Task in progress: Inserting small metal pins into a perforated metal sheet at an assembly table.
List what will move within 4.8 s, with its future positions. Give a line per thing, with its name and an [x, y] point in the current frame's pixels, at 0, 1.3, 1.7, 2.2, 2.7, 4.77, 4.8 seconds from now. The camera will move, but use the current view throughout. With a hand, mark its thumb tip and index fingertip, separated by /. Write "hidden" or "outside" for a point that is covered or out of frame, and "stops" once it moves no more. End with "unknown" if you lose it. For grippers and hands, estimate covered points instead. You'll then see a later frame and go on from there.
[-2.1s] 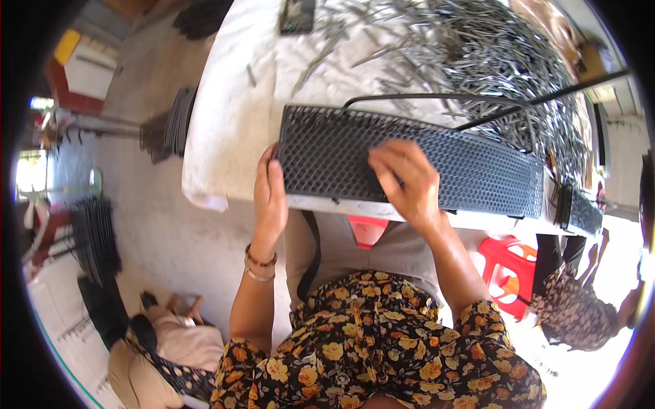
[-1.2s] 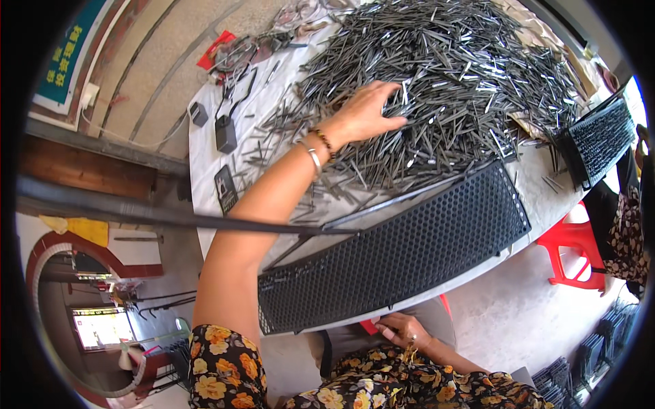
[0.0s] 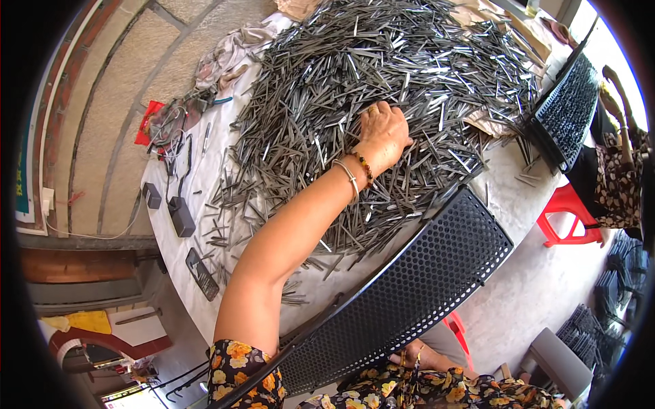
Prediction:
bundle of thin metal pins: [383, 121] [266, 193] [227, 239] [226, 252] [231, 246] [293, 398] [294, 398]
left hand: [411, 141]/[390, 119] [256, 168]/[261, 177] [226, 222]/[230, 226] [236, 244]/[232, 247] [243, 242]/[236, 242] [286, 395]/[294, 391] [285, 394]/[293, 390]
right hand: [392, 354]/[386, 353] [387, 351]/[384, 349] [385, 351]/[385, 348] [387, 350]/[386, 347] [391, 350]/[388, 345] [327, 405]/[319, 404] [328, 403]/[319, 400]

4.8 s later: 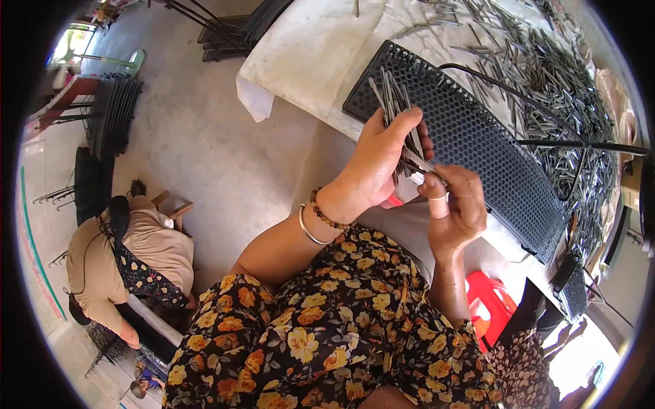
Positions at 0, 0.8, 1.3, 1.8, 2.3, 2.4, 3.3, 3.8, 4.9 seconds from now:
bundle of thin metal pins: [400, 125] [415, 168] [403, 159] [410, 159] [410, 168] [410, 171] [327, 121] [311, 49] [337, 25]
left hand: [421, 110]/[419, 119] [432, 152]/[444, 163] [415, 141]/[428, 161] [424, 163]/[428, 172] [427, 171]/[426, 181] [426, 172]/[426, 181] [333, 115]/[347, 118] [324, 33]/[324, 35] [348, 25]/[333, 19]
right hand: [427, 178]/[437, 166] [446, 153]/[443, 149] [427, 147]/[425, 145] [449, 118]/[438, 120] [430, 128]/[419, 124] [432, 127]/[420, 123] [395, 137]/[393, 121] [408, 115]/[406, 103] [440, 93]/[435, 83]

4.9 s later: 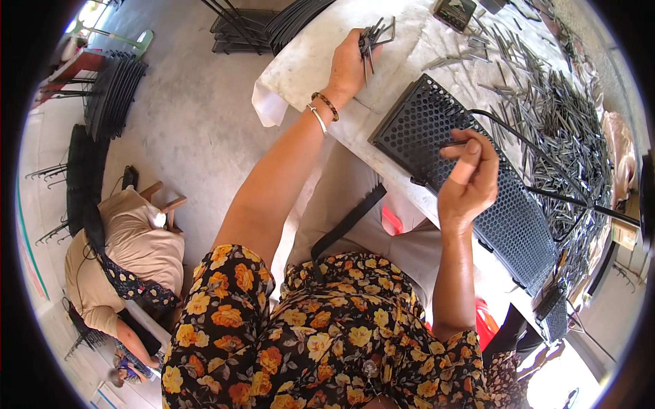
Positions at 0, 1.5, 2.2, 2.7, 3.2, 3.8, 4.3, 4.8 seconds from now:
bundle of thin metal pins: [369, 43] [366, 68] [420, 182] [437, 196] [433, 206] [430, 207] [424, 205] [422, 206]
few thin metal pins: hidden hidden hidden hidden hidden [435, 173] [470, 148] [466, 152]
left hand: [382, 45]/[367, 35] [385, 70]/[387, 80] [433, 185]/[438, 187] [451, 205]/[453, 210] [449, 213]/[450, 222] [442, 218]/[446, 219] [429, 174]/[442, 201] [439, 200]/[441, 210]
right hand: [472, 143]/[467, 131] [488, 91]/[484, 87] [466, 181]/[462, 174] [497, 143]/[499, 135] [468, 128]/[474, 120] [445, 173]/[441, 165] [492, 128]/[494, 119] [479, 133]/[480, 117]

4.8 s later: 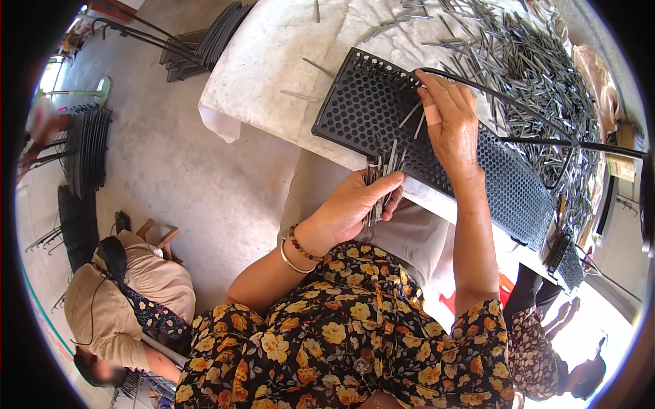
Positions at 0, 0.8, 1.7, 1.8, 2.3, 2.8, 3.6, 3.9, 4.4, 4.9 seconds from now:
bundle of thin metal pins: [382, 184] [384, 197] [369, 201] [365, 204] [355, 206] [404, 193] [397, 191] stops
few thin metal pins: [416, 117] [412, 140] hidden hidden hidden hidden hidden hidden hidden hidden
left hand: [398, 174]/[406, 184] [403, 191]/[402, 202] [382, 198]/[390, 200] [377, 202]/[385, 206] [367, 198]/[378, 205] [421, 194]/[427, 200] [414, 192]/[420, 195] [416, 191]/[422, 193] [408, 178]/[418, 178] [414, 178]/[421, 178]
right hand: [425, 92]/[422, 75] [433, 147]/[424, 130] [395, 193]/[390, 184] [404, 169]/[399, 153] [395, 171]/[382, 148] [455, 94]/[453, 77] [426, 98]/[425, 86] [433, 101]/[435, 85] [419, 220]/[416, 206] [425, 213]/[418, 199]

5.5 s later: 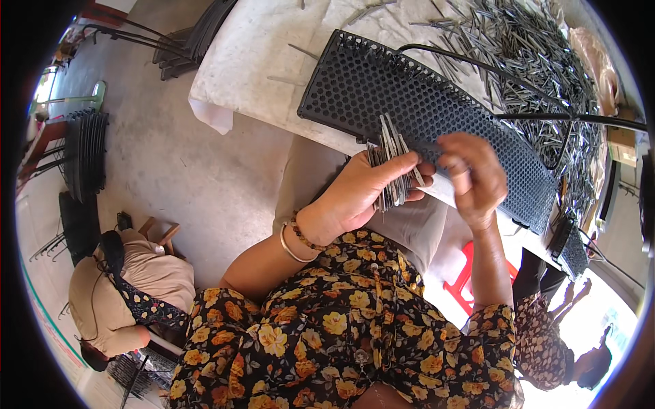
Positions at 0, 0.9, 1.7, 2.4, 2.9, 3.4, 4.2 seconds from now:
bundle of thin metal pins: [392, 164] [291, 94] [240, 50] [408, 154] [412, 173] [403, 175] [406, 177]
left hand: [410, 151]/[420, 158] [304, 68]/[318, 78] [239, 27]/[251, 28] [431, 151]/[436, 148] [433, 173]/[440, 178] [424, 176]/[428, 178] [427, 176]/[433, 178]
right hand: [444, 156]/[447, 141] [439, 77]/[445, 67] [430, 83]/[435, 75] [430, 129]/[424, 125] [459, 80]/[461, 75] [443, 89]/[446, 80] [461, 80]/[463, 79]

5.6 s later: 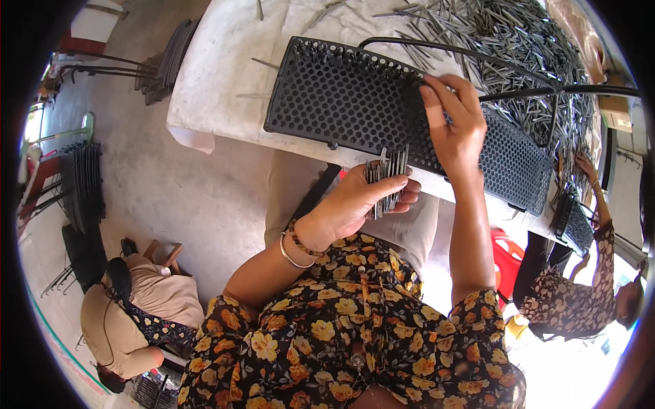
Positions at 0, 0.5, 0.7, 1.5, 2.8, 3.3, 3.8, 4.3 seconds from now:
bundle of thin metal pins: [387, 182] [388, 183] [386, 184] [384, 177] [344, 170] [305, 166] [291, 161] [289, 155]
single thin metal pin: hidden hidden hidden [417, 162] [386, 118] hidden hidden hidden
left hand: [404, 178]/[411, 176] [405, 178]/[413, 175] [405, 181]/[412, 177] [404, 175]/[412, 169] [362, 162]/[375, 155] [320, 156]/[331, 148] [301, 146]/[315, 135] [296, 139]/[315, 130]
right hand: [425, 92]/[431, 81] [453, 86]/[452, 77] [443, 82]/[447, 73] [426, 137]/[421, 133] [387, 101]/[385, 96] [301, 44]/[307, 33] [299, 103]/[306, 97] [301, 115]/[306, 116]

